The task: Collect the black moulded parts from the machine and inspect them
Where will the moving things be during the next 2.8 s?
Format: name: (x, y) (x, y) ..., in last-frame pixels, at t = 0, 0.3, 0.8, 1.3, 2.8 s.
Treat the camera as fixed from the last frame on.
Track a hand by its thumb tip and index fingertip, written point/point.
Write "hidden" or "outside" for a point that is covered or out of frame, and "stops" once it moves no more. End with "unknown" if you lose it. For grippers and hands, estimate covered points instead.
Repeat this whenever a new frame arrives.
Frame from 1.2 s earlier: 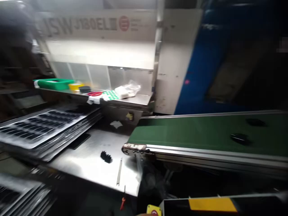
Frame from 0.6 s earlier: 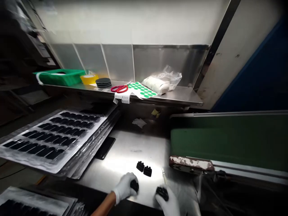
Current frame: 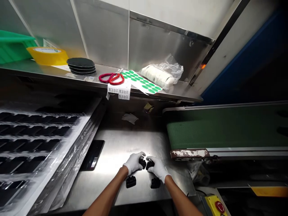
black moulded part: (142, 163) (144, 165) (178, 185) outside hidden
black moulded part: (150, 164) (160, 172) (194, 192) outside hidden
left hand: (146, 163)/(145, 157) (147, 165)/(146, 158) (186, 190)/(181, 175) outside outside
right hand: (147, 166)/(148, 158) (158, 170)/(158, 162) (195, 195)/(187, 178) outside outside

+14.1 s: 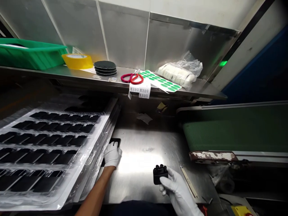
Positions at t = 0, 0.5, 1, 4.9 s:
black moulded part: (160, 175) (162, 175) (153, 182) (154, 196)
left hand: (120, 148)/(118, 143) (121, 148)/(120, 142) (155, 194)/(155, 175) (148, 196)/outside
right hand: (159, 178)/(159, 172) (162, 177)/(160, 172) (152, 191)/(151, 178) (153, 199)/(152, 172)

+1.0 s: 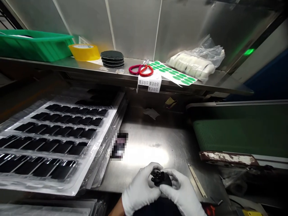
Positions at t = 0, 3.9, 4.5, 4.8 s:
black moulded part: (162, 179) (166, 200) (166, 178) (167, 178)
left hand: (164, 192)/(163, 172) (160, 201)/outside (169, 180)/(173, 200) (167, 177)/(173, 199)
right hand: (161, 188)/(158, 174) (165, 203)/(164, 175) (172, 181)/(164, 177) (172, 178)/(165, 183)

